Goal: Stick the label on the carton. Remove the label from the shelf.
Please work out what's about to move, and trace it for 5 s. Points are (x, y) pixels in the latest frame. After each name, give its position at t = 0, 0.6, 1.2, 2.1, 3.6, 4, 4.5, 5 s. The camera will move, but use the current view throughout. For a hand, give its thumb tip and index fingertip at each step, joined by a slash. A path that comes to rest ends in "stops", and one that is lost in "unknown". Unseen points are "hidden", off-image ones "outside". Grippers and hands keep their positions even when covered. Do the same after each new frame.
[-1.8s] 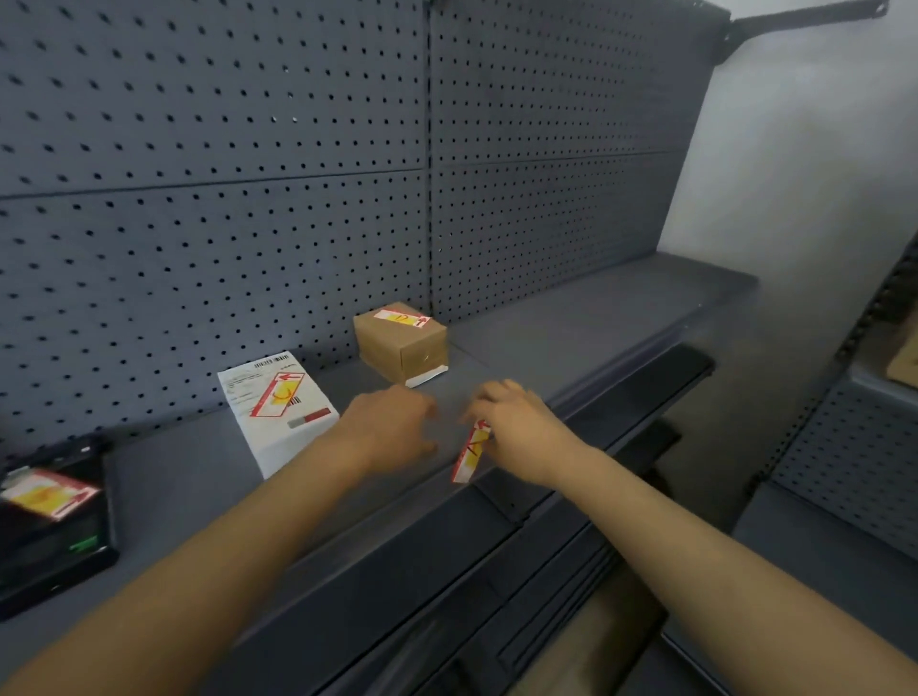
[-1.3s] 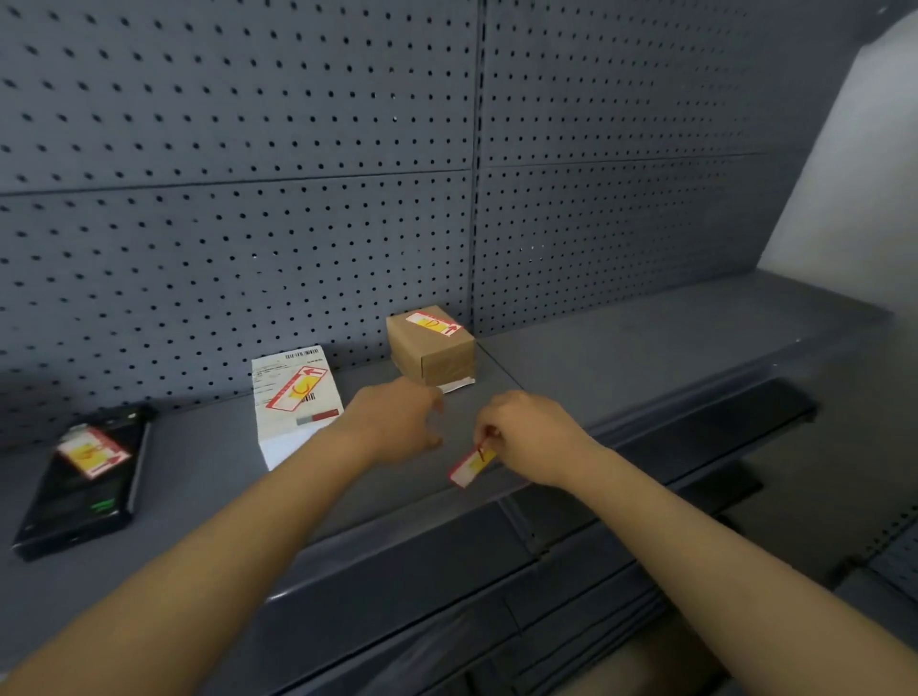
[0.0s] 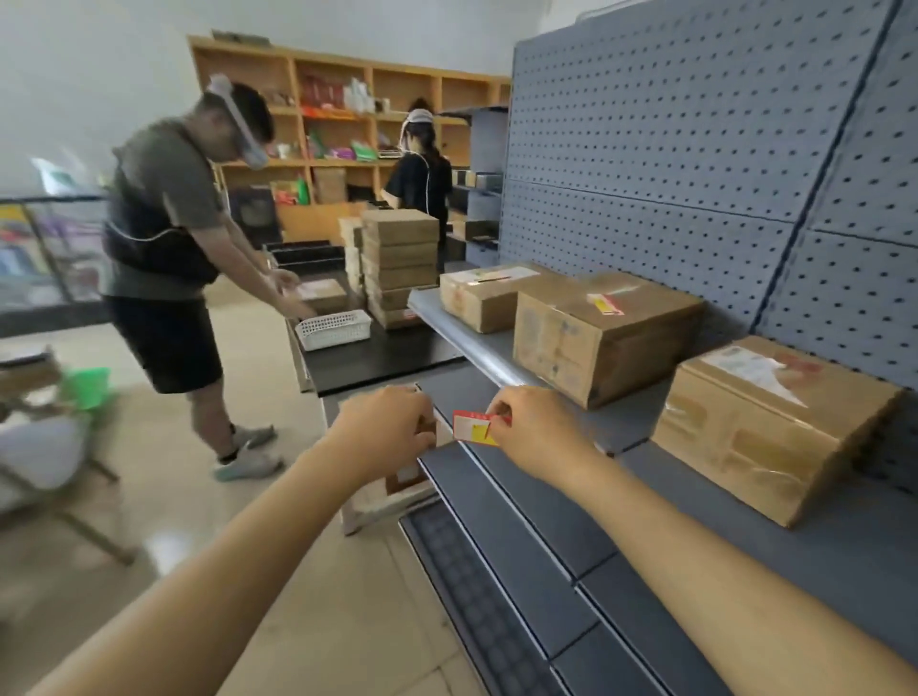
red and yellow label marked A: (478, 428) (385, 347) (407, 318) (450, 317) (450, 330) (444, 324) stops
left hand: (434, 430)/(431, 411) (358, 333)/(355, 324) (383, 298)/(388, 292) (429, 309)/(436, 315) (439, 302)/(443, 310) (460, 317)/(473, 319) (518, 404)/(546, 402) (700, 576)/(751, 580)
right hand: (497, 414)/(488, 416) (389, 330)/(391, 334) (409, 301)/(408, 308) (446, 301)/(446, 305) (447, 303)/(451, 305) (477, 342)/(489, 339) (526, 437)/(555, 439) (724, 665)/(779, 678)

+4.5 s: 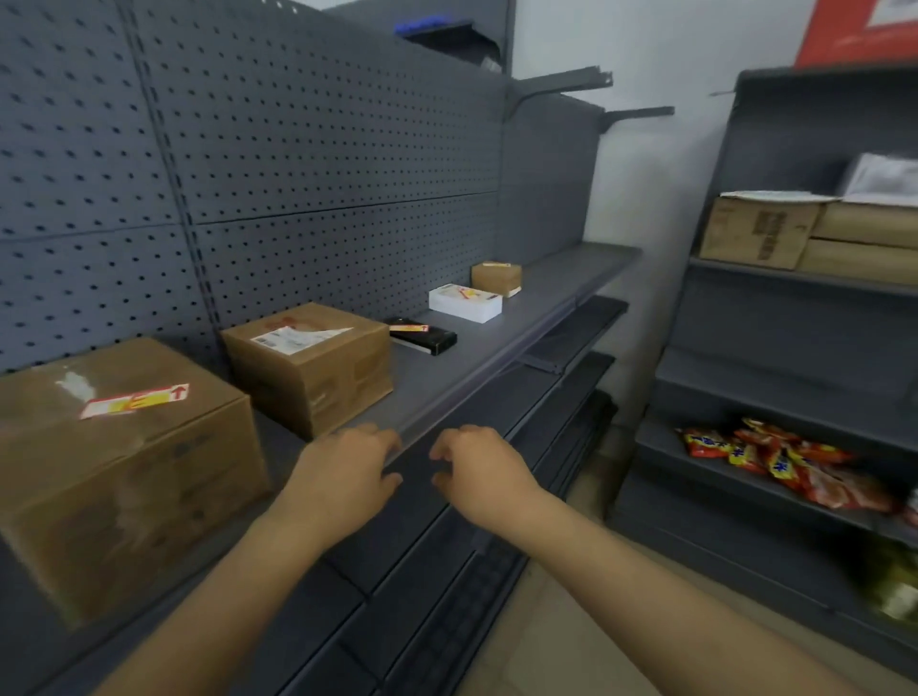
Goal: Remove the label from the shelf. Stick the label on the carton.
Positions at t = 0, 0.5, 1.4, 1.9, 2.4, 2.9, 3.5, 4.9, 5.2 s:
red and yellow label marked B: (409, 329) (409, 329) (409, 329) (413, 327) (407, 330) (413, 322) (414, 381) (161, 595) (220, 545)
left hand: (409, 465)/(406, 438) (507, 385)/(501, 369) (482, 312)/(471, 310) (416, 315)/(407, 310) (407, 320)/(398, 317) (420, 310)/(410, 305) (426, 375)/(409, 374) (94, 628)/(75, 619) (148, 586)/(153, 575)
right hand: (438, 467)/(433, 444) (540, 388)/(534, 375) (511, 306)/(503, 306) (432, 313)/(428, 312) (418, 317)/(418, 316) (435, 306)/(426, 304) (425, 344)/(413, 351) (183, 551)/(167, 558) (246, 515)/(242, 525)

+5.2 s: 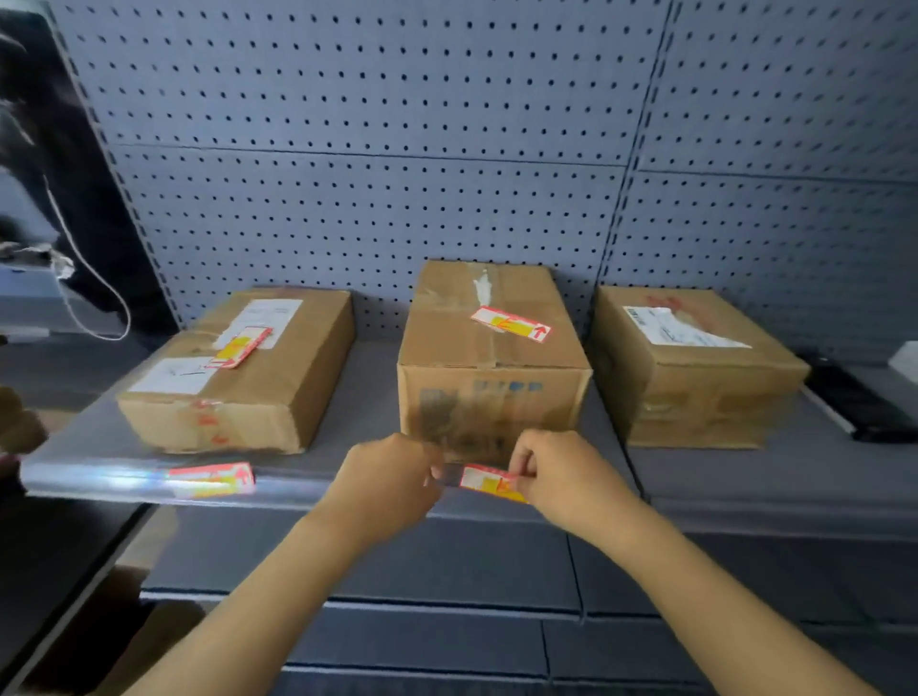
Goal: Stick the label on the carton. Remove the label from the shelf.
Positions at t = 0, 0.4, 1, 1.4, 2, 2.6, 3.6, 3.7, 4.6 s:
red and yellow label marked B: (493, 484) (503, 472) (484, 464) (477, 484) (495, 490) stops
left hand: (437, 474)/(445, 467) (444, 473)/(452, 474) (436, 520)/(455, 513) (450, 490)/(469, 485) (493, 461)/(504, 464) (865, 520)/(853, 495) outside outside outside
right hand: (524, 476)/(515, 484) (524, 467)/(521, 468) (502, 467)/(501, 465) (488, 476)/(487, 475) (548, 477)/(538, 455) outside outside outside outside

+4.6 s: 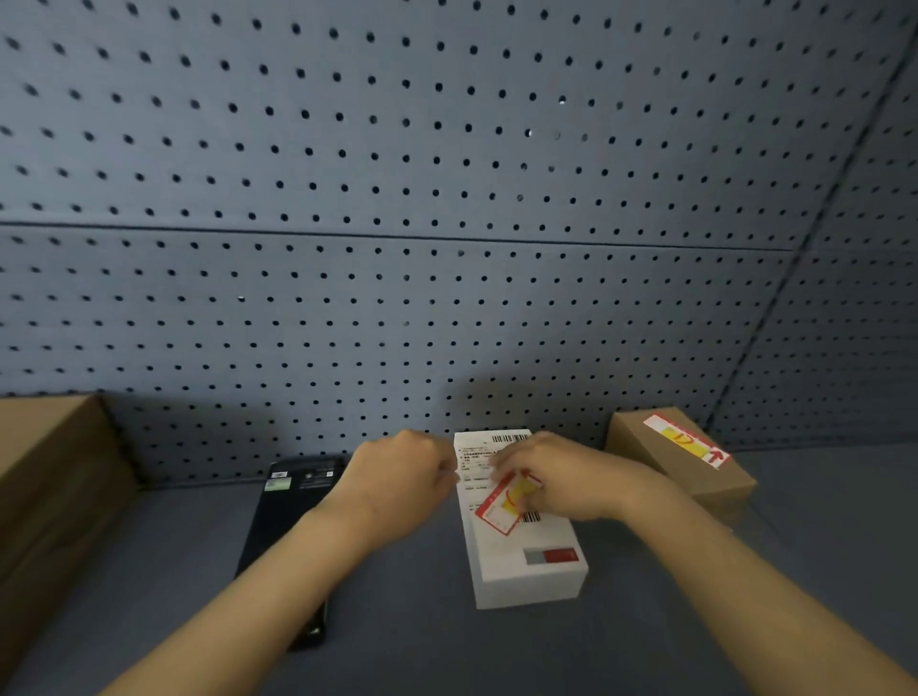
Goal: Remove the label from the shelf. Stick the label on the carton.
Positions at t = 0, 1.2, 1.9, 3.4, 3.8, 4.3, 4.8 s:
red and yellow label marked C: (508, 501) (292, 580) hidden outside outside outside outside
left hand: (453, 463)/(448, 472) (155, 619)/(163, 618) unknown
right hand: (513, 499)/(486, 474) (292, 579)/(280, 559) outside outside outside outside outside

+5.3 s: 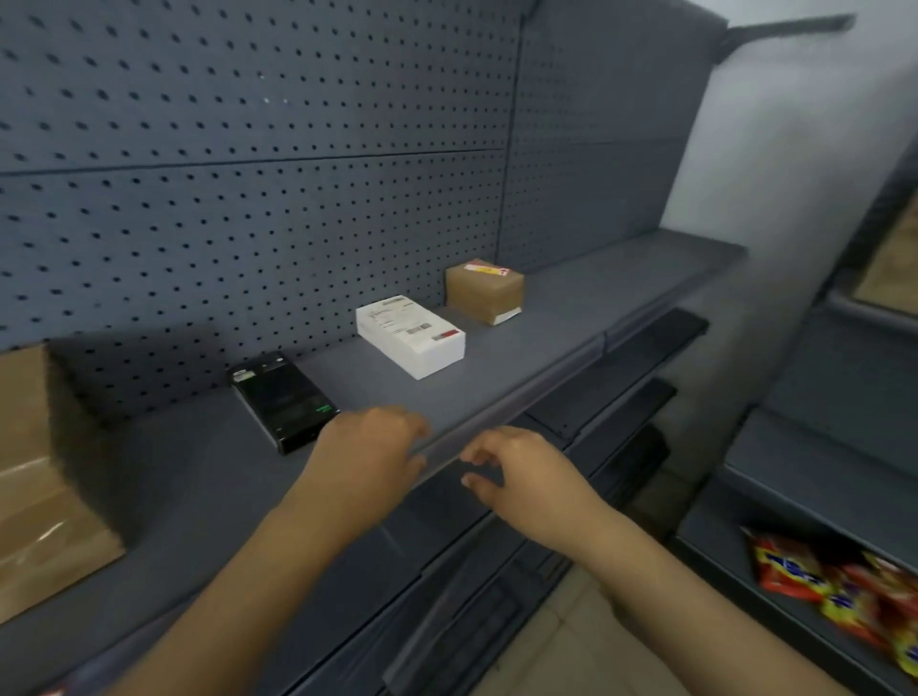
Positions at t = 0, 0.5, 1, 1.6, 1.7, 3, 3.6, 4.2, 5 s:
red and yellow label marked D: (486, 268) (486, 268) (486, 268) (483, 265) (481, 264) (446, 298) (350, 408) (359, 454) (341, 469)
left hand: (428, 442)/(432, 423) (555, 354)/(553, 339) (521, 297)/(519, 292) (477, 277)/(475, 272) (469, 280)/(467, 272) (422, 306)/(417, 297) (298, 436)/(306, 421) (331, 490)/(335, 484) (337, 516)/(352, 506)
right hand: (463, 473)/(461, 452) (575, 370)/(569, 361) (549, 300)/(543, 296) (487, 262)/(486, 256) (485, 261)/(485, 258) (444, 292)/(433, 293) (361, 397)/(343, 399) (362, 451)/(349, 452) (354, 465)/(342, 460)

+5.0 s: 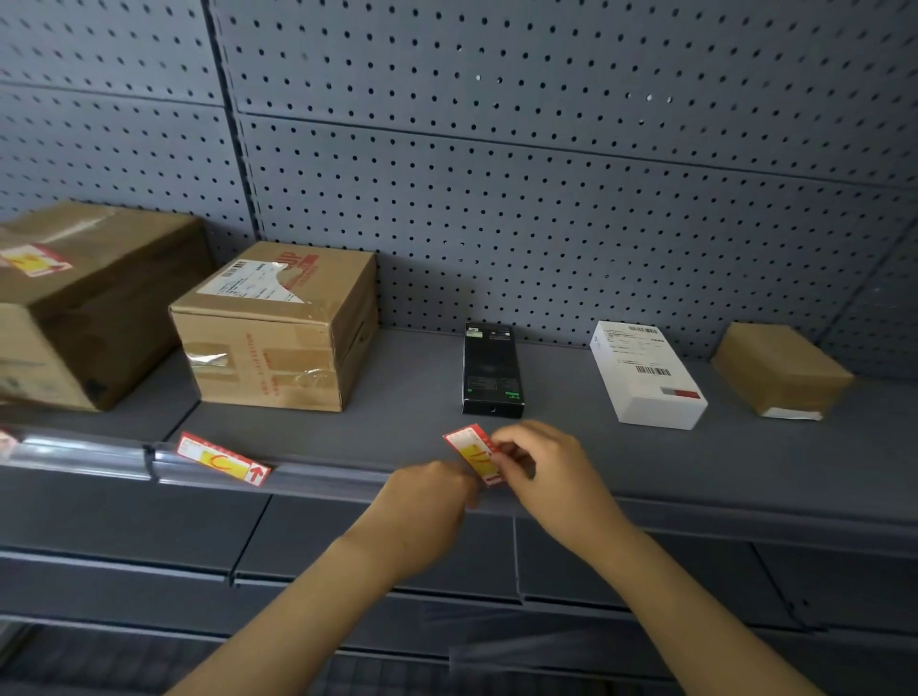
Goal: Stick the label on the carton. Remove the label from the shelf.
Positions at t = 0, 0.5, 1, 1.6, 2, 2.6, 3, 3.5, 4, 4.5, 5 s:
red and yellow label marked D: (476, 453) (480, 485) (481, 477) stops
red and yellow label marked E: (33, 260) (33, 260) (33, 260) (33, 260) (33, 260) (7, 248) (45, 255) (26, 250) (156, 303) (432, 522) (665, 541)
left hand: (457, 490)/(477, 491) (435, 494)/(462, 484) (254, 475)/(268, 450) outside outside outside outside outside (26, 254)/(69, 240) (345, 500)/(366, 473) (612, 506)/(614, 488)
right hand: (494, 458)/(487, 446) (486, 467)/(476, 437) (361, 463)/(346, 451) outside outside outside/(22, 230) (13, 249)/(39, 253) (11, 228)/(1, 224) (128, 289)/(116, 275) (419, 534)/(421, 514) (697, 557)/(686, 542)

